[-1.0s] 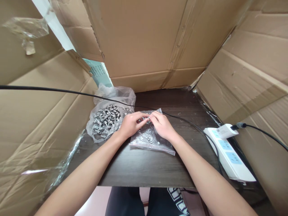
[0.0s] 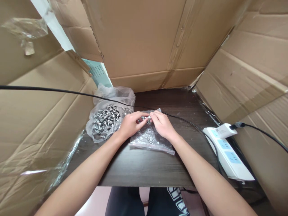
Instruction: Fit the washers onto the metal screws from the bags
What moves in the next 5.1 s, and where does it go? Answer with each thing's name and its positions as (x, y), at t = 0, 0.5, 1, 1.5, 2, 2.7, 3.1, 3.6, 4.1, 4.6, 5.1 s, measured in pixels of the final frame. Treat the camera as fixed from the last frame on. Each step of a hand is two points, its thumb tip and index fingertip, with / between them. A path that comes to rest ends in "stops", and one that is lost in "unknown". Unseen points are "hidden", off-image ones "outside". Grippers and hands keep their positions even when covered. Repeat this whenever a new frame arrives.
right hand: (151, 113)/(152, 122) (150, 114)/(152, 122) (150, 114)/(152, 123) (150, 115)/(151, 121) (150, 119)/(150, 119) (150, 114)/(151, 121) stops

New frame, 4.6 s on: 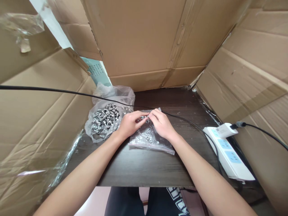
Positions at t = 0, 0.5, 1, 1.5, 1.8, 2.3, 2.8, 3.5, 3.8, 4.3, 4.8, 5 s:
right hand: (149, 114)/(151, 121) (150, 113)/(152, 122) (149, 114)/(151, 121) (150, 114)/(152, 123) (150, 113)/(151, 122) (150, 114)/(152, 123) (149, 114)/(150, 120) (150, 113)/(152, 122) (150, 113)/(151, 122) (149, 114)/(151, 121) (148, 114)/(149, 123) (149, 111)/(149, 110)

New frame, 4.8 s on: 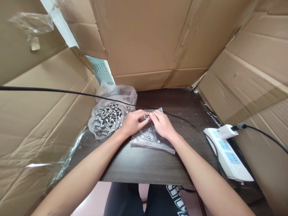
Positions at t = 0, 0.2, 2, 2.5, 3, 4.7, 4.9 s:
long black cable: (105, 98) (105, 98) outside (92, 86) (87, 108) (31, 184) (31, 184)
right hand: (150, 113)/(151, 122) (151, 110)/(151, 109) (125, 41)/(118, 15) unknown

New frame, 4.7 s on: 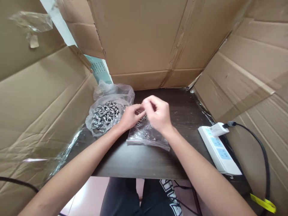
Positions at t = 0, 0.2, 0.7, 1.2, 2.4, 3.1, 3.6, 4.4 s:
right hand: (142, 103)/(143, 112) (151, 107)/(153, 112) (147, 112)/(150, 119) (147, 114)/(147, 115) (147, 111)/(148, 118) stops

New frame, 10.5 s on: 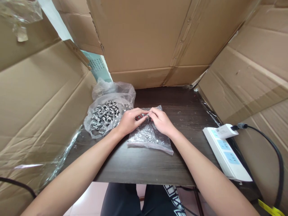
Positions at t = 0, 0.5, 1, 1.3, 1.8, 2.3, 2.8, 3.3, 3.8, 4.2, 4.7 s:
metal screws with washers: (144, 115) (143, 115) (143, 114) (142, 114) (122, 106) hidden hidden hidden hidden hidden hidden
small metal screw: hidden hidden hidden hidden hidden hidden hidden hidden (140, 120) (142, 118) (144, 115)
left hand: (147, 117)/(150, 113) (146, 116)/(149, 113) (146, 116)/(149, 113) (146, 115)/(150, 112) (127, 105)/(124, 109) (131, 112)/(133, 110) (141, 120)/(143, 118) (145, 120)/(147, 116) (146, 120)/(147, 118) (144, 119)/(146, 118) (145, 117)/(148, 112)
right hand: (149, 112)/(150, 118) (149, 112)/(151, 118) (149, 111)/(151, 119) (149, 110)/(152, 119) (151, 111)/(151, 116) (150, 117)/(145, 116) (152, 114)/(149, 113) (152, 114)/(149, 113) (152, 115)/(147, 114) (151, 117)/(148, 117) (148, 113)/(149, 112)

